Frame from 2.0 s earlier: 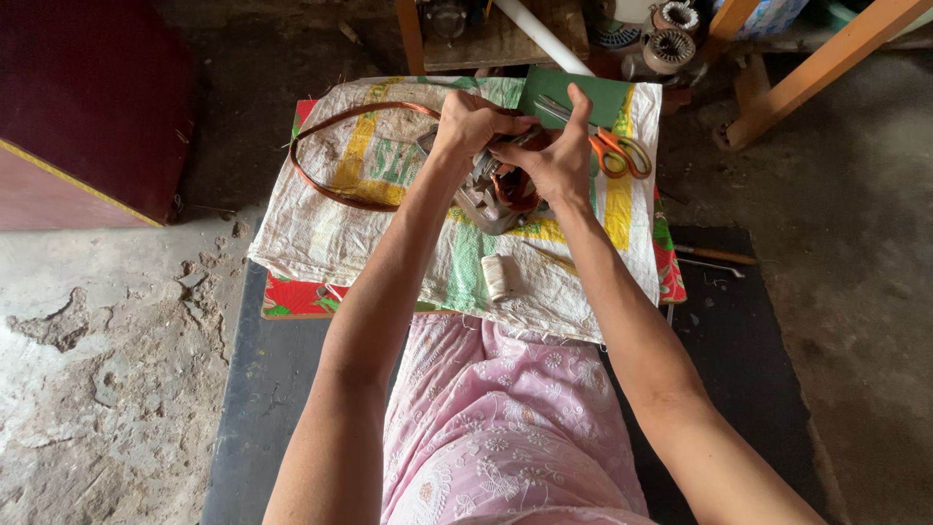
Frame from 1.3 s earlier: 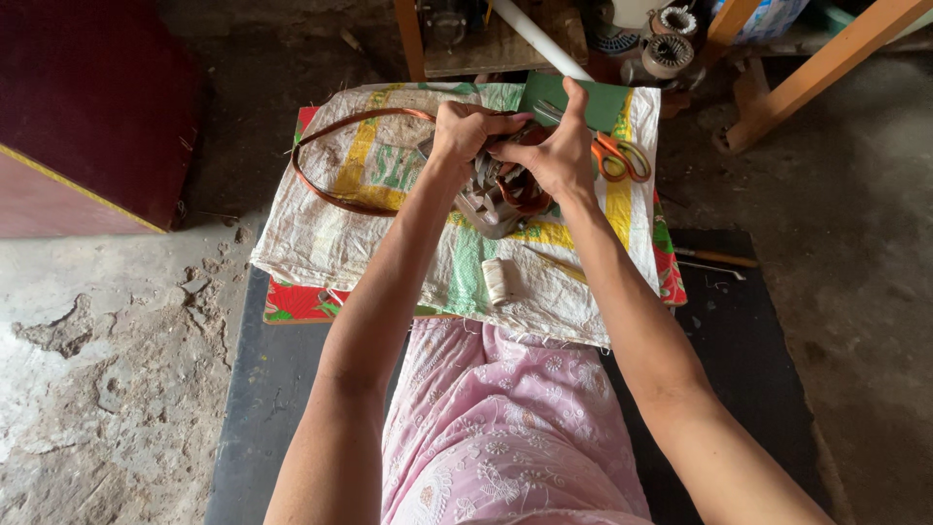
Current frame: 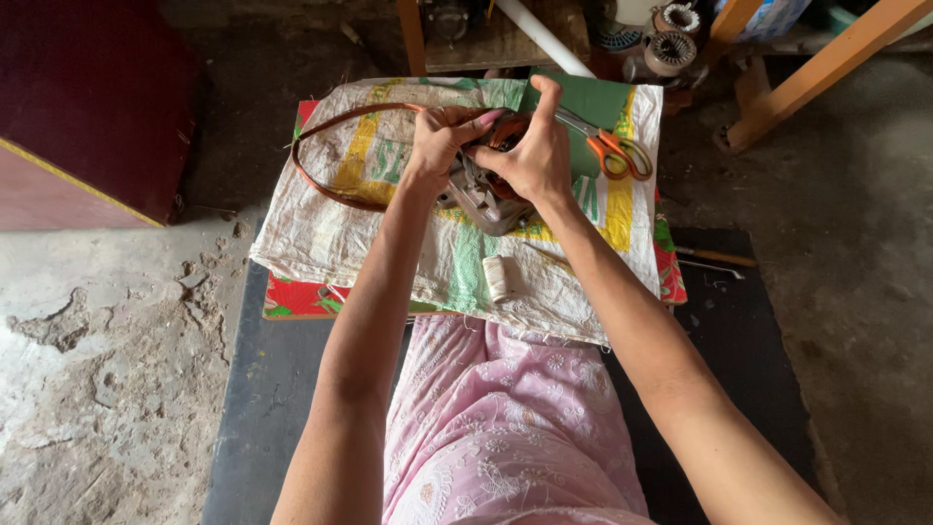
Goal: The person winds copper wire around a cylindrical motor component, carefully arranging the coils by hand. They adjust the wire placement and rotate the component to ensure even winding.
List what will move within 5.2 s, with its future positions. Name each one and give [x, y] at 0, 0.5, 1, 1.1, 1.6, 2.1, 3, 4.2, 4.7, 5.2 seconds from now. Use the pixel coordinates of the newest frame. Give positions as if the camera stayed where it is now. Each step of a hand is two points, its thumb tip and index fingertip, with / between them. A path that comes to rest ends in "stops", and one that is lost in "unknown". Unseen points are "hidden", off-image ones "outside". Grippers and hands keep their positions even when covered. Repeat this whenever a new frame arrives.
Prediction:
left hand: [493, 118]/[495, 113] [491, 126]/[486, 109] [404, 154]/[421, 137] [424, 206]/[425, 189] [466, 231]/[454, 218] [471, 230]/[464, 219] [469, 222]/[460, 223] [501, 210]/[457, 145] [503, 207]/[453, 149] [437, 165]/[450, 142]
right hand: [477, 148]/[534, 81] [484, 157]/[551, 87] [590, 191]/[576, 194] [586, 184]/[574, 197] [557, 204]/[560, 204] [553, 204]/[557, 202] [491, 206]/[502, 184] [501, 213]/[508, 177] [525, 198]/[550, 153] [532, 173]/[533, 164]

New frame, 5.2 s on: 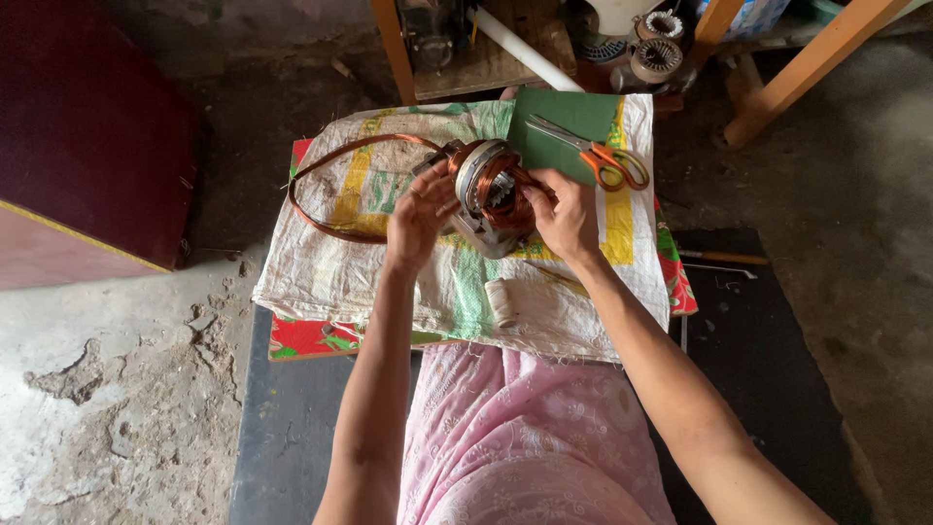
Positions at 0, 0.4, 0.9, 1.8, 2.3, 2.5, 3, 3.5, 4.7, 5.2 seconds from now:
left hand: [431, 186]/[441, 161] [448, 178]/[454, 164] [450, 168]/[467, 160] [465, 159]/[458, 165] [448, 207]/[429, 151] [498, 237]/[431, 145] [493, 227]/[464, 161] [492, 224]/[463, 163] [492, 217]/[468, 168] [493, 214]/[464, 161]
right hand: [526, 185]/[526, 175] [526, 177]/[525, 171] [516, 184]/[523, 174] [526, 189]/[526, 183] [500, 235]/[509, 185] [492, 237]/[499, 190] [503, 226]/[498, 194] [499, 231]/[500, 199] [488, 224]/[495, 203] [481, 221]/[485, 199]

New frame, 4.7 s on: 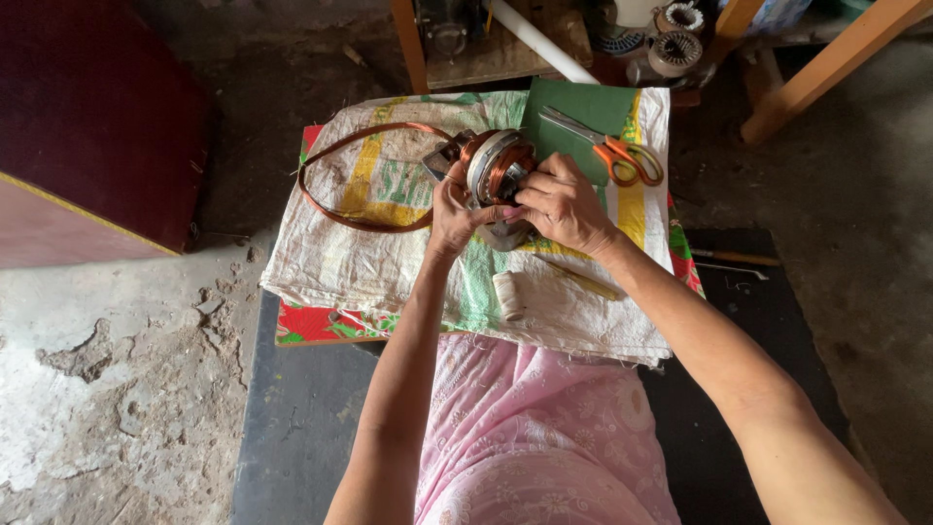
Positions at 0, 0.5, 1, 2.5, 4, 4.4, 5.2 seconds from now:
left hand: [512, 212]/[488, 161] [513, 210]/[485, 155] [445, 165]/[458, 146] [496, 149]/[497, 143] [473, 156]/[485, 153] [447, 152]/[448, 130] [452, 127]/[479, 118]
right hand: [507, 219]/[515, 198] [500, 216]/[505, 193] [499, 223]/[508, 205] [534, 181]/[538, 169] [548, 164]/[548, 168] [551, 161]/[551, 167] [578, 197]/[572, 206]

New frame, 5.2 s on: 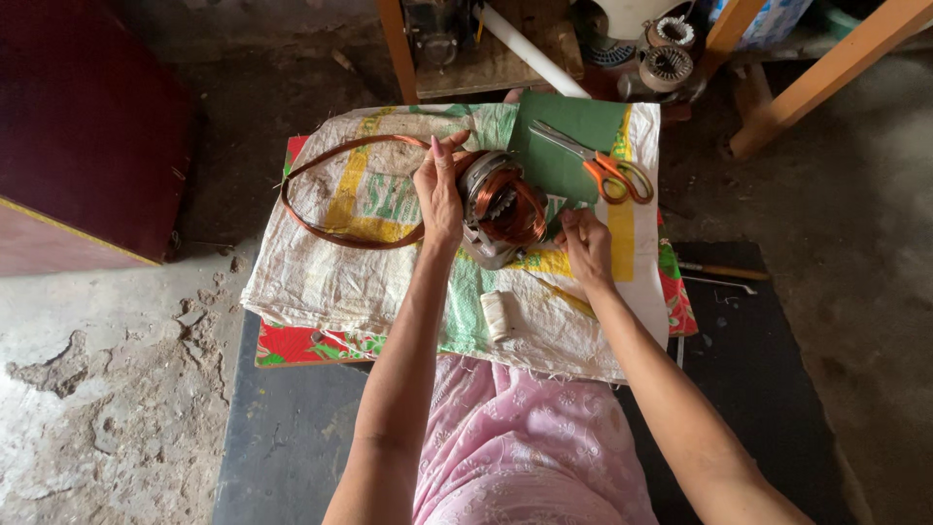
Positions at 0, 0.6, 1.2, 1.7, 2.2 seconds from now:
left hand: [437, 144]/[465, 134] [481, 107]/[492, 128] [540, 115]/[493, 129] [526, 120]/[483, 143] [521, 124]/[465, 131]

